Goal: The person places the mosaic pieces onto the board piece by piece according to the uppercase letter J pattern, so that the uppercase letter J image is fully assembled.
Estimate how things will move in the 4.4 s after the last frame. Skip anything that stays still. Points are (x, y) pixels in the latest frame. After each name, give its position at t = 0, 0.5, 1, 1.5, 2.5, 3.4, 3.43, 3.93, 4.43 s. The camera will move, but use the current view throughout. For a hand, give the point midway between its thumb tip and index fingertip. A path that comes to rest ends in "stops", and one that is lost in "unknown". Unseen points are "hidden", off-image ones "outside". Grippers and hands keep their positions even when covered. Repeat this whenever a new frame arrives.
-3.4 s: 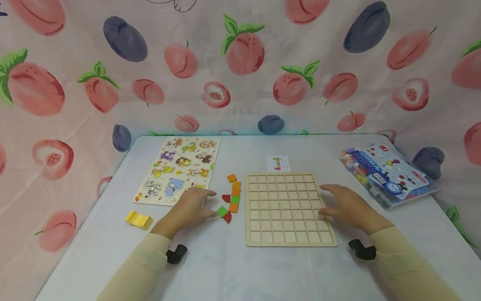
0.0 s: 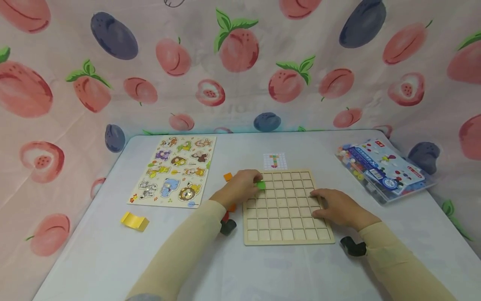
green square mosaic tile: (261, 186) (270, 184) (275, 182) (277, 182) stops
left hand: (262, 184) (271, 181) (276, 180) (279, 180) (280, 182) (279, 183) (279, 183) (275, 179) (260, 175)

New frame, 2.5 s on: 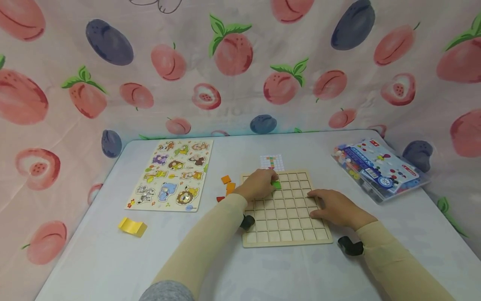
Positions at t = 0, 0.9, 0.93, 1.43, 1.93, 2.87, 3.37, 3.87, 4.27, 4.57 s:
left hand: (277, 183) (276, 184) (276, 184) (272, 180) (257, 176) (237, 174) (230, 174) (229, 176) stops

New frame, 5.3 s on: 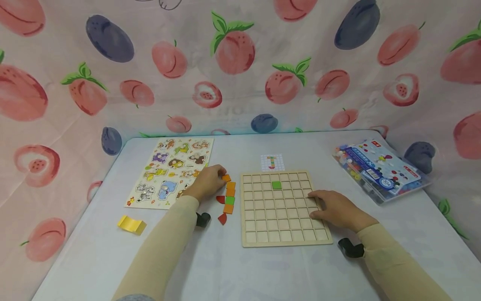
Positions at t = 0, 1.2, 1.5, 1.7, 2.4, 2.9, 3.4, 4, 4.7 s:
orange square mosaic tile: (226, 178) (227, 177) (226, 176) (227, 174) (237, 176) (247, 179) (255, 180) (263, 185) (265, 185)
left hand: (227, 178) (227, 177) (228, 176) (229, 175) (239, 176) (248, 177) (257, 180) (264, 183) (266, 184)

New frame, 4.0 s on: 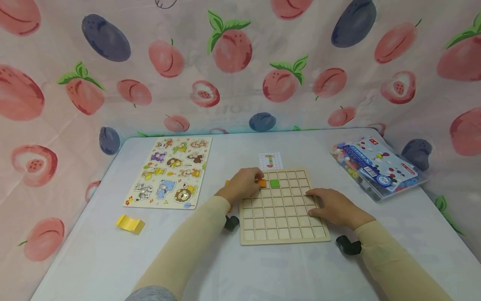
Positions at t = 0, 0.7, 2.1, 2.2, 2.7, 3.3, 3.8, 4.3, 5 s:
left hand: (262, 182) (264, 182) (256, 179) (253, 178) (241, 179) (232, 181) stops

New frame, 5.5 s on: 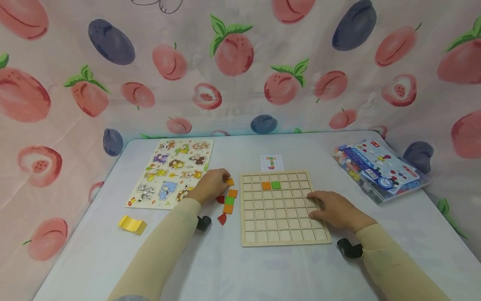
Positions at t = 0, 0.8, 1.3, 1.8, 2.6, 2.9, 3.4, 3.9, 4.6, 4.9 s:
orange square mosaic tile: (230, 181) (249, 181) (262, 181) (268, 181) (278, 182) (281, 184) (283, 185) stops
left hand: (231, 182) (249, 179) (262, 180) (270, 180) (280, 180) (282, 182) (283, 183) stops

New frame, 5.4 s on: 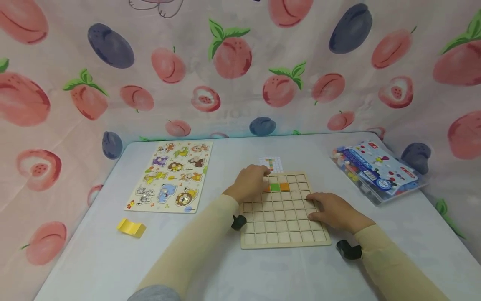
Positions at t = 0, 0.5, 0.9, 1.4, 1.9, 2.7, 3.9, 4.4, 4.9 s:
left hand: (270, 178) (250, 181) (239, 184) (237, 191) (238, 191) (232, 191) (229, 191) (228, 189) (233, 187)

